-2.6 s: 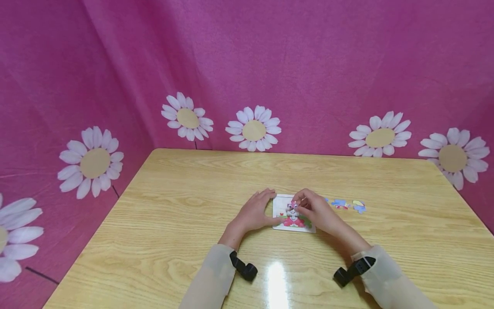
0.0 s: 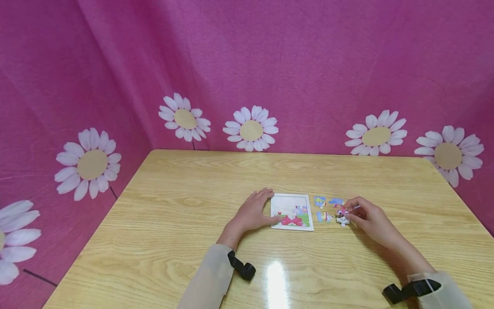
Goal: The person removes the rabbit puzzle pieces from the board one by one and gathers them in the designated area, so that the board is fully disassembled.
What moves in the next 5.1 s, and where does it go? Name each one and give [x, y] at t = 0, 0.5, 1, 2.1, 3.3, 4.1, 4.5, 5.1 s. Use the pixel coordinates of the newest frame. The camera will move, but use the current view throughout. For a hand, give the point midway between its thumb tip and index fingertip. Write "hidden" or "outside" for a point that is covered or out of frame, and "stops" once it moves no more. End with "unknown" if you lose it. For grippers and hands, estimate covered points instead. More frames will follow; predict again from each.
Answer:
pale blue and lilac puzzle piece: [302, 210] [302, 210] [302, 210] [302, 210] [301, 210] [301, 210] [300, 210] [315, 212]
right hand: [344, 209] [343, 210] [341, 210] [305, 208] [307, 207] [307, 207] [306, 206] [320, 208]

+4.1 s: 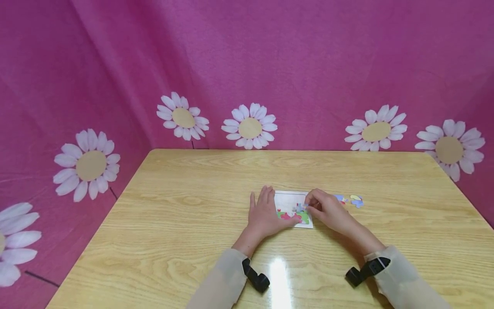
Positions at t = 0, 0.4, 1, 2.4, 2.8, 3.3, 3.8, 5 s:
pale blue and lilac puzzle piece: [300, 208] [300, 208] [314, 210] [355, 214] [358, 215] stops
right hand: [307, 204] [306, 204] [320, 205] [361, 210] [363, 210] [365, 209] [364, 210] [315, 207]

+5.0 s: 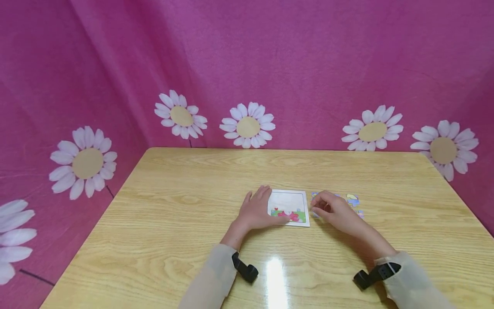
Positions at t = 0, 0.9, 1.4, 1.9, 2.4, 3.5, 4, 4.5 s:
green corner puzzle piece with red tip: [276, 214] [277, 214] [277, 214] [276, 213] [277, 214] [301, 216] [316, 222] [323, 226]
right hand: [312, 206] [281, 210] [280, 211] [280, 210] [282, 206] [306, 209] [319, 213] [325, 217]

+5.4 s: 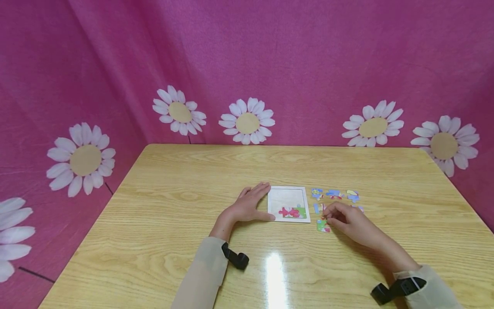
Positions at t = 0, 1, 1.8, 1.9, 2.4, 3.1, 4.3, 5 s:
red dress puzzle piece: [289, 213] [288, 212] [289, 212] [288, 212] [288, 213] [289, 212] [319, 215] [339, 223]
right hand: [324, 215] [294, 209] [294, 209] [294, 209] [293, 209] [295, 208] [323, 210] [344, 216]

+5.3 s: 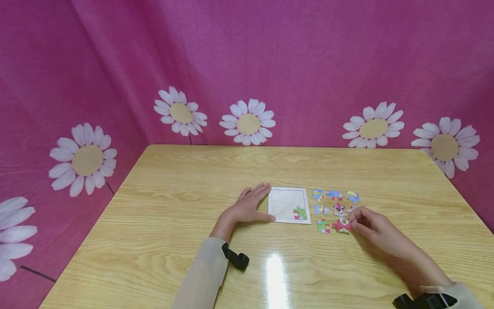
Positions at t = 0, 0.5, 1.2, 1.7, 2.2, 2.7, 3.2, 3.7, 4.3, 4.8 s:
green corner puzzle piece with pink edge: [300, 214] [300, 214] [300, 214] [301, 213] [301, 213] [301, 213] [301, 214] [311, 216] [336, 220] [354, 225]
right hand: [347, 219] [347, 220] [331, 218] [303, 210] [300, 210] [303, 208] [304, 207] [314, 208] [338, 213] [355, 216]

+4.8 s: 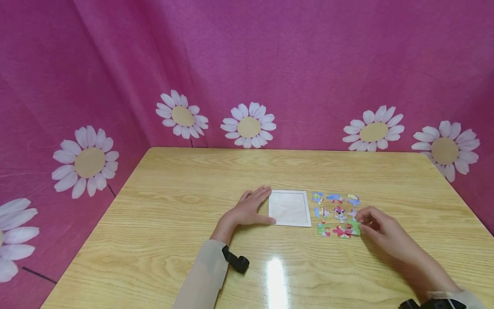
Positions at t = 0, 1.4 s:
green corner puzzle piece with pink edge: [354, 227] [365, 231]

